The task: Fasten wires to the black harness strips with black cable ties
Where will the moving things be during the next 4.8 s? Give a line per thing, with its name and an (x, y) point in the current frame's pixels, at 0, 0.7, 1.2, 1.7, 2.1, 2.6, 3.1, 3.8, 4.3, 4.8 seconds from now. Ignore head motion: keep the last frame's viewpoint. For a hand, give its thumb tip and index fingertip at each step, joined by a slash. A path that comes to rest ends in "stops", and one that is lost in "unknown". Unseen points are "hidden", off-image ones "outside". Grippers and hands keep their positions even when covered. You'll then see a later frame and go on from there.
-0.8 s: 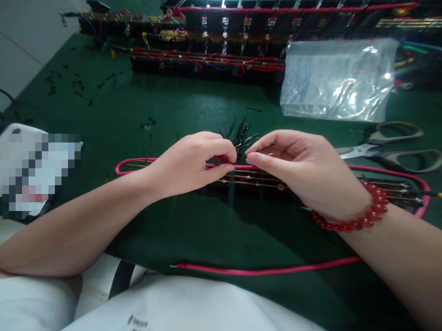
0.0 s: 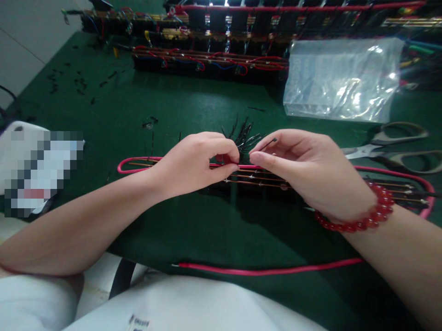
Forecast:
black cable tie: (262, 148) (261, 148) (264, 146) (262, 150) (253, 168) (244, 176) (244, 176) (242, 173) (242, 167) (237, 167)
left hand: (234, 164)/(234, 166) (234, 164)/(234, 166) (239, 180)/(239, 166) (232, 187)/(242, 165) (234, 187)/(242, 166) (233, 185)/(242, 166) (235, 179)/(244, 167) (238, 176)/(248, 162) (237, 164)/(250, 133) (232, 159)/(246, 145)
right hand: (240, 158)/(250, 158) (239, 163)/(246, 159) (244, 158)/(251, 157) (242, 163)/(252, 161) (246, 172)/(247, 173) (246, 176)/(247, 183) stops

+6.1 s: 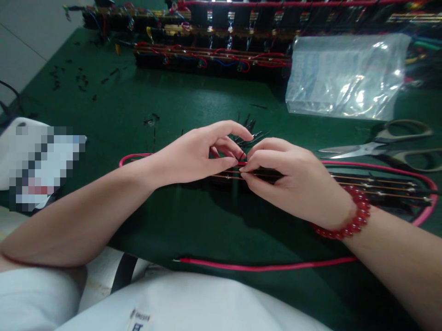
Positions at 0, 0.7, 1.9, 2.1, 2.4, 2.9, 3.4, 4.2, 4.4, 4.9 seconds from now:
left hand: (233, 161)/(251, 142) (234, 158)/(240, 161) (236, 159)/(247, 155) (235, 158)/(240, 160) (235, 156)/(247, 162) (242, 161)/(248, 166) (241, 156)/(246, 162) (236, 158)/(243, 164) (238, 161)/(241, 165) (236, 157)/(242, 157)
right hand: (248, 171)/(245, 178) (246, 166)/(243, 171) (246, 165)/(246, 171) (246, 164)/(246, 171) (246, 164)/(247, 170) (246, 163)/(249, 170) (245, 162)/(247, 167) (250, 164)/(253, 173) (248, 162)/(250, 172) (253, 165)/(248, 167)

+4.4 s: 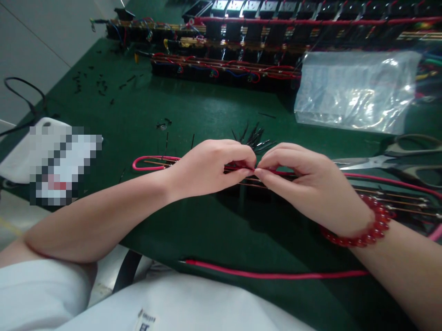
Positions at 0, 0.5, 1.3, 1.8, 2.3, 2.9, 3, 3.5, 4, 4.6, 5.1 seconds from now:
black cable tie: (256, 169) (251, 164) (250, 163) (250, 161) (248, 161) (248, 161) (249, 161) (249, 165) (248, 164) (248, 162) (248, 160)
left hand: (247, 168)/(249, 172) (245, 164)/(250, 164) (250, 160)/(249, 160) (250, 160)/(251, 159) (245, 156)/(250, 158) (248, 154)/(248, 154) (247, 156)/(250, 156) (247, 163)/(250, 160) (245, 161)/(251, 159) (246, 157)/(251, 155) (249, 157)/(251, 156)
right hand: (257, 170)/(259, 179) (261, 173)/(256, 174) (247, 184)/(254, 177) (248, 183)/(252, 177) (248, 184)/(250, 169) (247, 183)/(250, 171) (248, 182)/(249, 171) (246, 183)/(250, 174) (246, 184)/(253, 171) (245, 183)/(248, 169) (247, 182)/(243, 173)

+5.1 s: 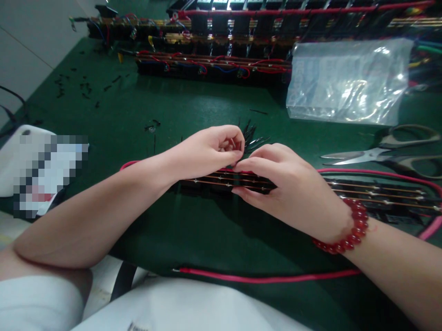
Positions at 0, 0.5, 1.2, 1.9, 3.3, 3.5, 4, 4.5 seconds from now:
right hand: (239, 183)/(235, 174) (239, 183)/(239, 168) (238, 184)/(241, 173) (238, 184)/(240, 172) (238, 184)/(241, 174) (239, 183)/(241, 172) (240, 184)/(240, 173) (240, 183)/(246, 178)

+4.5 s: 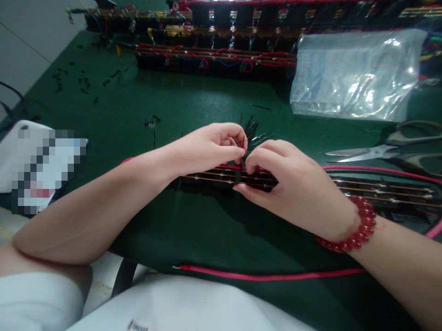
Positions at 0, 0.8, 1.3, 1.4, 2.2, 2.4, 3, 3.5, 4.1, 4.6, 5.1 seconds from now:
black cable tie: (244, 153) (243, 150) (244, 149) (245, 149) (246, 147) (246, 148) (246, 154) (246, 149) (246, 151) (240, 149) (250, 171)
left hand: (240, 154)/(245, 154) (239, 155)/(241, 156) (241, 155)/(244, 154) (240, 156)/(244, 155) (241, 154)/(245, 154) (242, 154)/(245, 154) (244, 155)/(246, 155) (242, 156)/(246, 155) (242, 155)/(246, 156) (237, 148)/(248, 143) (236, 158)/(236, 178)
right hand: (241, 181)/(248, 175) (240, 182)/(241, 168) (240, 181)/(242, 168) (240, 181)/(242, 169) (240, 181)/(236, 165) (240, 181)/(236, 165) (240, 181)/(248, 169) (241, 180)/(242, 169) (240, 181)/(243, 168) (240, 181)/(245, 172) (241, 182)/(253, 178)

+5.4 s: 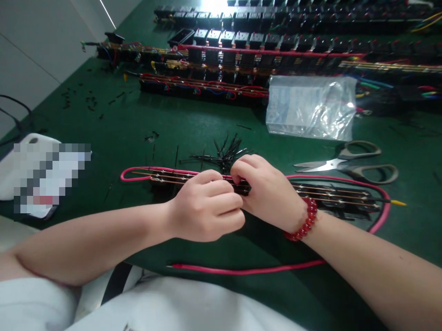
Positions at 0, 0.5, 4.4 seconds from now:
scissors with gray-black handles: (336, 164) (336, 164) (303, 153)
left hand: (235, 207)/(224, 217) (235, 202)/(226, 210) (232, 199)/(241, 182)
right hand: (231, 186)/(236, 185) (237, 184)/(239, 186) (297, 155)/(304, 153)

